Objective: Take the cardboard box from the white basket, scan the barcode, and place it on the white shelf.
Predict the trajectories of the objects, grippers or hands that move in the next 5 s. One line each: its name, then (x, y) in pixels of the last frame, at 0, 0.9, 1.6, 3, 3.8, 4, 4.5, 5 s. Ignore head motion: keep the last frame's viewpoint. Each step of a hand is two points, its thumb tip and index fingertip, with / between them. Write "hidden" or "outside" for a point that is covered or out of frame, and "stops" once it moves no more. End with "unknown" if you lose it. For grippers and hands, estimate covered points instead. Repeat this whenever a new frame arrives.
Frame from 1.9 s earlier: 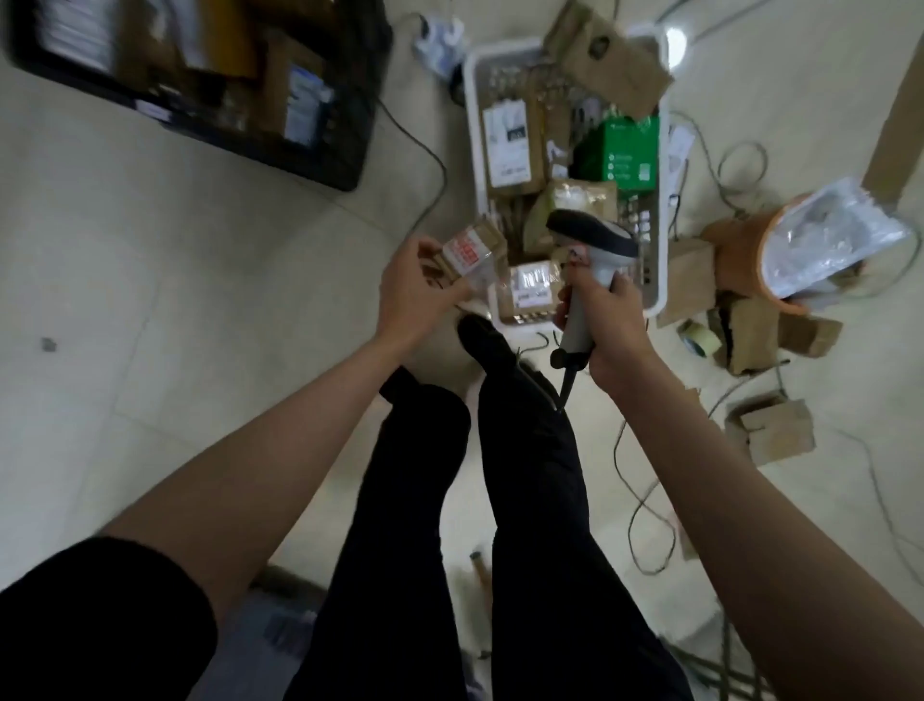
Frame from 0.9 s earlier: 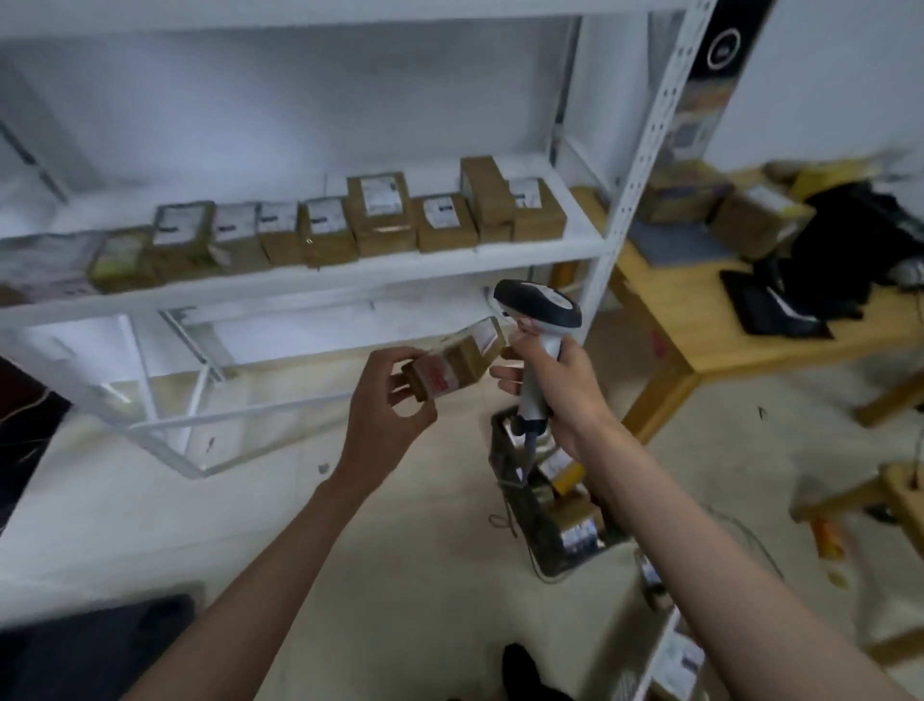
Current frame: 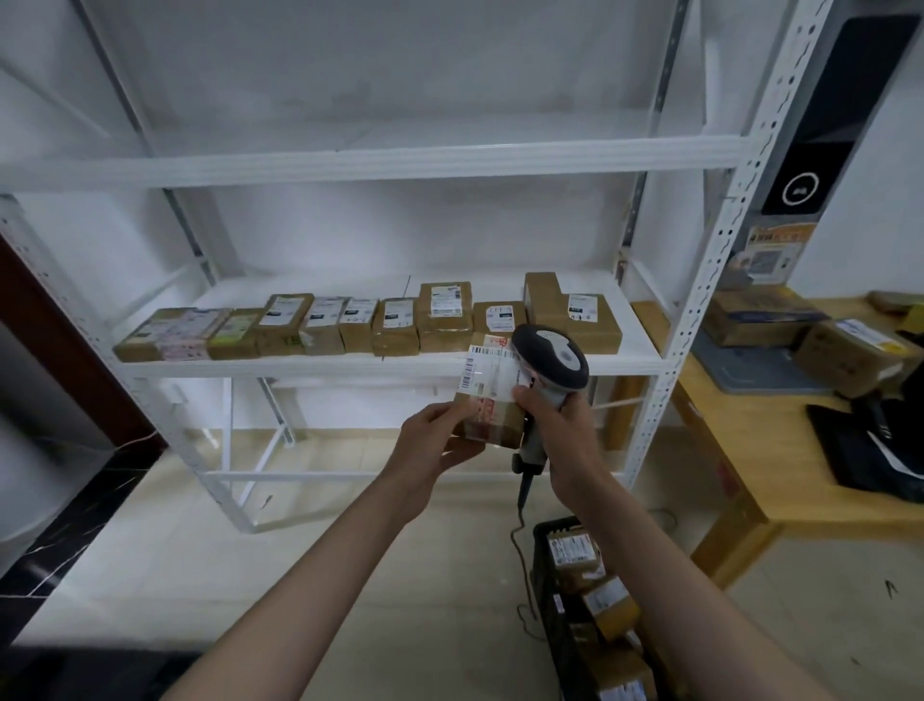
handheld barcode scanner: (546, 379) (521, 370) (579, 349) (660, 320) (645, 337) (659, 365) (727, 533) outside
small box with red-printed tape: (491, 390) (462, 358) (519, 345) (631, 329) stops
left hand: (471, 399)/(474, 405) (462, 375)/(448, 347) (523, 351)/(512, 328) (644, 322)/(641, 338) (610, 347)/(615, 355) (606, 366)/(615, 369) (653, 509)/(656, 514) outside
right hand: (517, 393)/(530, 368) (526, 392)/(531, 370) (582, 369)/(585, 351) (647, 325)/(651, 321) (630, 345)/(635, 334) (643, 374)/(642, 369) (706, 540)/(702, 545) outside

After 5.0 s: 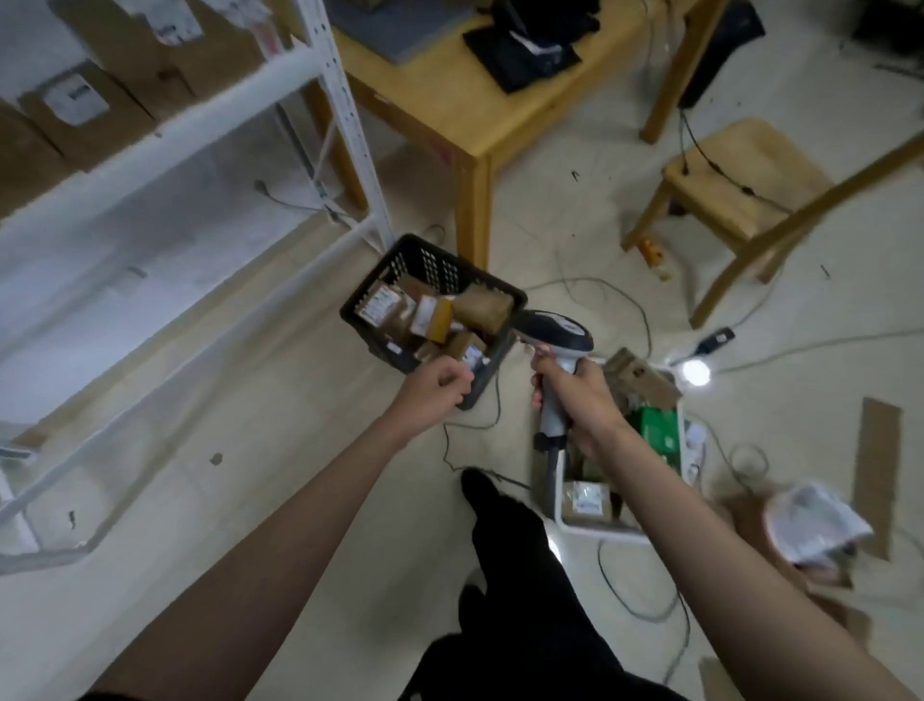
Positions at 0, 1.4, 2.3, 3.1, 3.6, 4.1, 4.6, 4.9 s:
handheld barcode scanner: (554, 358) (682, 506) (699, 466) (411, 467) (182, 470) (14, 438) outside outside
cardboard box wrapped in yellowish tape: hidden (650, 461) (663, 454) (309, 590) outside outside outside outside
left hand: (468, 380)/(473, 384) (627, 475)/(625, 440) (640, 490)/(611, 443) (270, 565)/(245, 566) outside outside outside outside
right hand: (536, 363)/(537, 372) (670, 507)/(671, 510) (680, 470)/(677, 462) (405, 505)/(396, 492) (182, 531)/(162, 506) (27, 504)/(6, 501) outside outside

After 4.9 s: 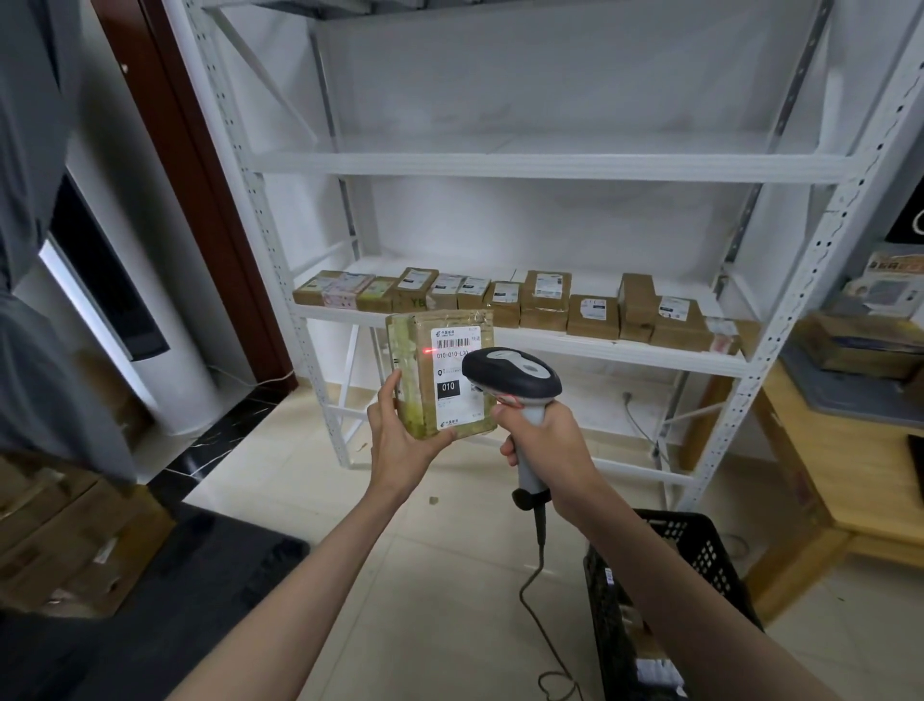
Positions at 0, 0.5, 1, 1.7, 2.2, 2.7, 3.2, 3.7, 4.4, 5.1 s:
handheld barcode scanner: (520, 393) (494, 362) (390, 251) (345, 167) (358, 153) (359, 156) (359, 161) (359, 165) (391, 218) (620, 584)
cardboard box wrapped in yellowish tape: (442, 373) (409, 351) (306, 254) (279, 173) (291, 127) (299, 124) (296, 125) (291, 123) (275, 129) (275, 129)
left hand: (464, 431)/(404, 369) (430, 406)/(371, 352) (319, 297)/(276, 267) (285, 203)/(255, 185) (289, 144)/(271, 139) (277, 105)/(282, 124) (303, 149)/(297, 115) (291, 140)/(284, 112) (352, 228)/(358, 208) (540, 508)/(566, 495)
right hand: (497, 404)/(497, 405) (472, 374)/(474, 373) (374, 263)/(378, 254) (337, 180)/(338, 172) (352, 162)/(349, 156) (353, 165)/(352, 158) (352, 169)/(351, 163) (354, 175)/(352, 170) (383, 232)/(386, 225) (592, 579)/(612, 581)

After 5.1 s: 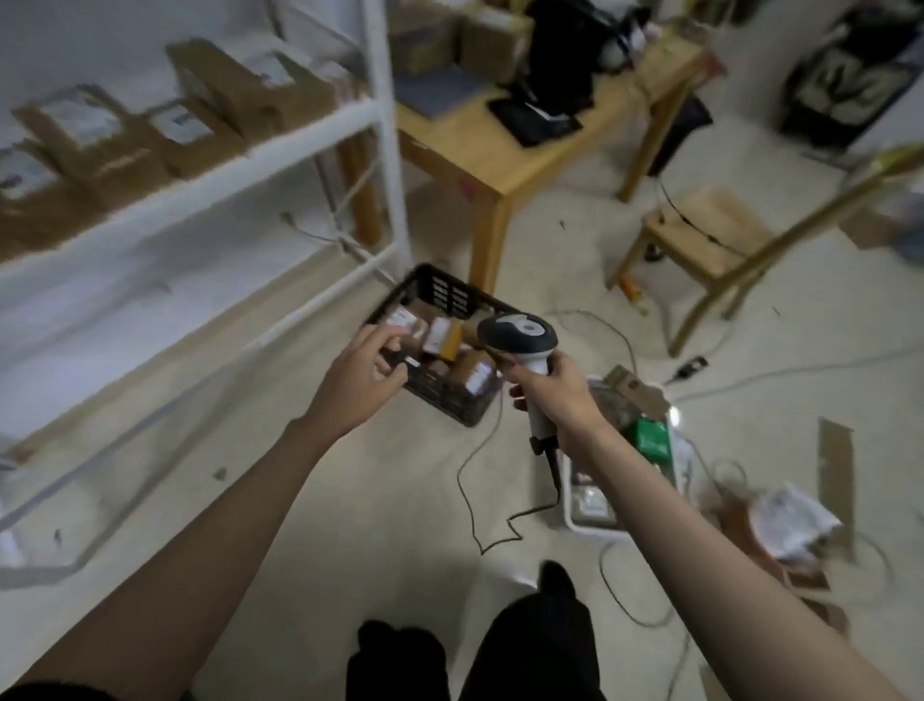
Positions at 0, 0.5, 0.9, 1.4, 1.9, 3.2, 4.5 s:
handheld barcode scanner: (524, 354) (722, 454) (675, 494) (653, 511) (658, 460) (161, 231) outside
squarish brown box with barcode label: (592, 504) (592, 504) (592, 504) (601, 506) (616, 461) (31, 320) outside
left hand: (402, 371)/(412, 337) (634, 447)/(637, 428) (621, 498)/(616, 472) (589, 523)/(589, 489) (642, 482)/(596, 463) (36, 356)/outside outside
right hand: (506, 374)/(514, 359) (706, 464)/(712, 452) (664, 497)/(667, 493) (644, 518)/(647, 513) (646, 467)/(648, 456) (190, 270)/(169, 241) outside

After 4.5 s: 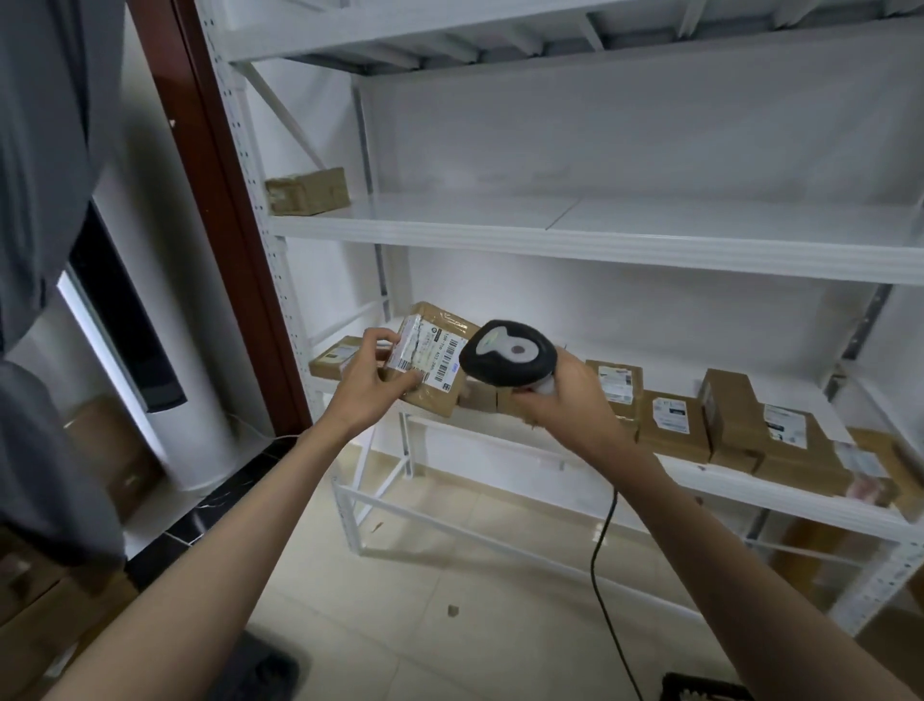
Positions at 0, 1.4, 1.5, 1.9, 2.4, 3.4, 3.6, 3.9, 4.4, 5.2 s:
handheld barcode scanner: (513, 361) (401, 219) (405, 222) (412, 216) (412, 217) (433, 303) (458, 390) (533, 569) outside hidden
squarish brown box with barcode label: (432, 357) (338, 172) (344, 176) (351, 191) (344, 187) (331, 200) stops
left hand: (418, 371)/(399, 342) (327, 163)/(319, 171) (333, 160)/(326, 171) (335, 161)/(319, 167) (348, 205)/(347, 185) (374, 321)/(379, 312) (392, 408)/(399, 396) (437, 566)/(450, 559) outside outside
right hand: (504, 392)/(512, 367) (389, 229)/(390, 222) (393, 232)/(394, 226) (401, 226)/(399, 220) (400, 228)/(398, 222) (420, 318)/(421, 308) (443, 408)/(445, 396) (507, 587)/(518, 572) outside outside

